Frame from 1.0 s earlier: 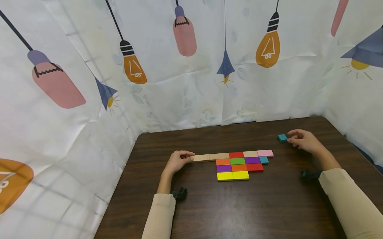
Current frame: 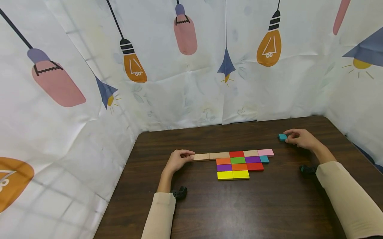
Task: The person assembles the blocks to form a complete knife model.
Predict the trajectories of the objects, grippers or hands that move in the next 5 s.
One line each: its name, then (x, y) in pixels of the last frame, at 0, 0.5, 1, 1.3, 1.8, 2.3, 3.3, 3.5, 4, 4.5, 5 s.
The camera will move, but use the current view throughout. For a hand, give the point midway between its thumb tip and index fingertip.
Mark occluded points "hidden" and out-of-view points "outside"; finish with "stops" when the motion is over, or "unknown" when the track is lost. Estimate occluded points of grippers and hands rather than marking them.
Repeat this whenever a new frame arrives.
small teal square block: (283, 137) (283, 137) (282, 140) (278, 148) (272, 162) (264, 170) (256, 174) stops
right hand: (281, 137) (281, 137) (280, 142) (277, 150) (270, 164) (262, 172) (255, 177) (255, 177) (253, 177) stops

